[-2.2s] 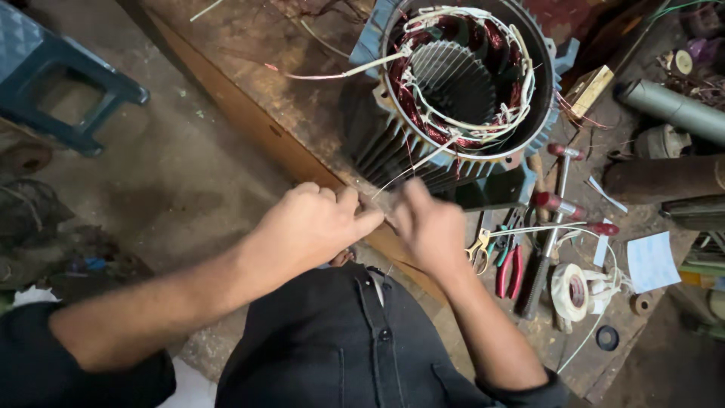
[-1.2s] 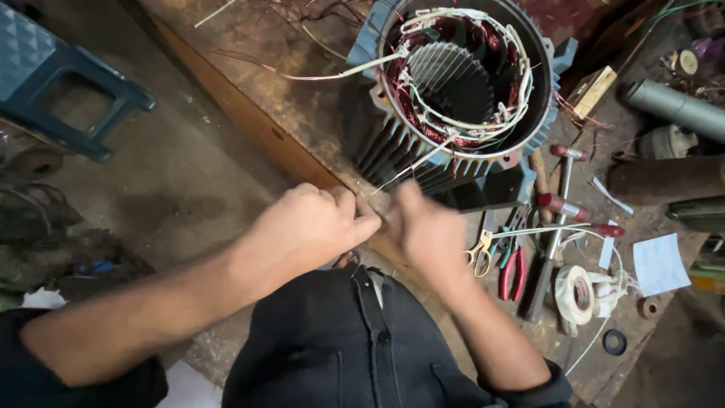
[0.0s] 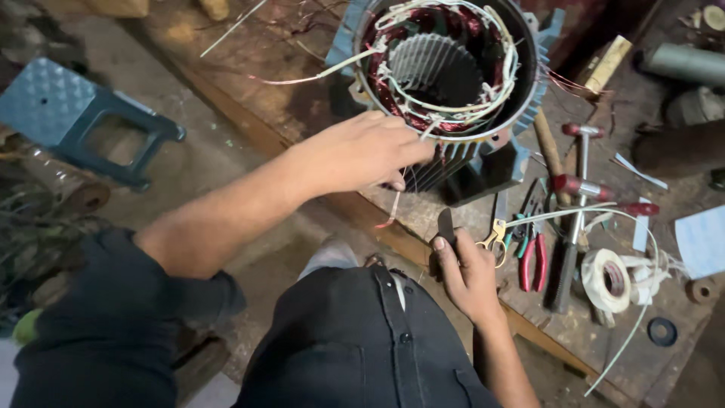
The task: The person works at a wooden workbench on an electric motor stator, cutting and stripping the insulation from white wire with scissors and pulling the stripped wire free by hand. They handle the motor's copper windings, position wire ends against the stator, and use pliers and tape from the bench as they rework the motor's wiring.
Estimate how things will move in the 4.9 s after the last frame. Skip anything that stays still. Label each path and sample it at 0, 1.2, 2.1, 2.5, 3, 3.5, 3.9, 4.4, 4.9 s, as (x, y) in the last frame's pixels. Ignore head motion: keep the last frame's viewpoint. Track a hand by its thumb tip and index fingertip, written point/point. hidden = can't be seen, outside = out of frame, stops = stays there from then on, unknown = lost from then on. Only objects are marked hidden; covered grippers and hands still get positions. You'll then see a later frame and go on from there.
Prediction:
flat dark scraping blade: (445, 227) (412, 170) (402, 170) (352, 195) (407, 163) (406, 167) (433, 172) (374, 189) (354, 188)
white-sleeved copper lead wire: (399, 193) (387, 161) (396, 146) (402, 162) (404, 150) (390, 150) (397, 151) (388, 151) (399, 159)
left hand: (396, 188)/(419, 156) (329, 216)/(332, 208) (321, 203)/(334, 182) (341, 210)/(345, 200) (328, 208)/(342, 190) (324, 203)/(341, 185) (345, 192)/(357, 189) (325, 200)/(341, 179) (338, 206)/(344, 194)
right hand: (440, 242)/(441, 253) (397, 189)/(407, 200) (391, 194)/(400, 196) (361, 217)/(372, 206) (396, 190)/(407, 190) (387, 190)/(398, 187) (419, 190)/(426, 188) (371, 209)/(380, 198) (360, 215)/(371, 201)

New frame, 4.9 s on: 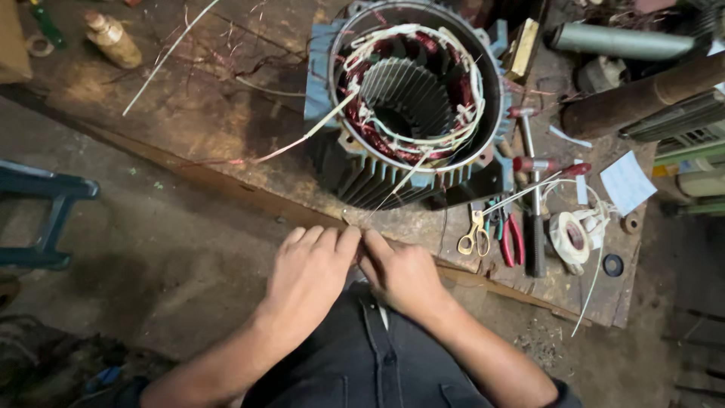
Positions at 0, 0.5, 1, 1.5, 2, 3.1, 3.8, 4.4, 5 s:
flat dark scraping blade: (352, 227) (365, 211) (350, 219) hidden hidden (357, 223) (455, 207) (382, 224) (400, 191)
white-sleeved copper lead wire: (394, 192) (391, 191) (394, 187) (397, 189) (394, 186) (395, 188) (406, 167) (400, 209) (398, 218)
left hand: (346, 253)/(349, 238) (342, 249)/(353, 234) (345, 246)/(350, 226) (341, 247)/(357, 228) (346, 251)/(348, 235) (341, 250)/(352, 233) (385, 180)/(382, 175) (365, 274)/(368, 239) (359, 283)/(360, 263)
right hand: (366, 252)/(374, 236) (385, 229)/(395, 226) (364, 242)/(373, 227) (396, 229)/(403, 223) (377, 235)/(384, 224) (372, 234)/(380, 224) (453, 224)/(450, 225) (385, 232)/(399, 223) (396, 230)/(405, 225)

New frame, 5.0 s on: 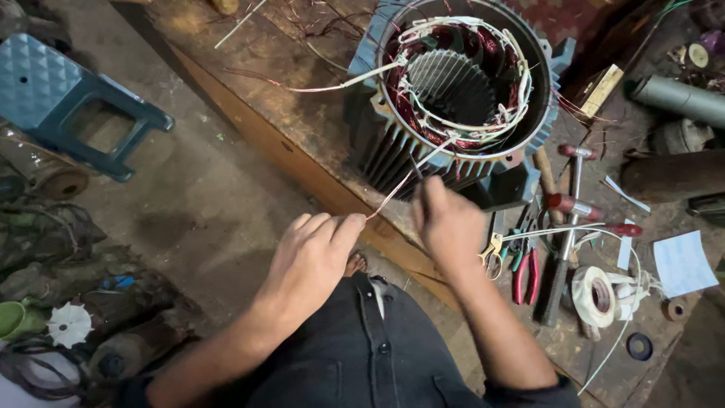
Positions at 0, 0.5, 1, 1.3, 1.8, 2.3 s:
blue electric motor stator: (455, 97) (455, 97) (455, 97) (455, 97) (451, 96) (457, 83)
flat dark scraping blade: (417, 172) (462, 217) (491, 245) (533, 226) hidden hidden
left hand: (348, 242)/(355, 223) (327, 248)/(325, 257) (280, 202)/(274, 193) (316, 109)/(315, 95) (363, 37)/(383, 46) (374, 19)/outside
right hand: (402, 210)/(412, 207) (384, 256)/(387, 246) (489, 253)/(496, 256) (538, 226)/(542, 225) (555, 209)/(525, 198) (539, 197)/(521, 192)

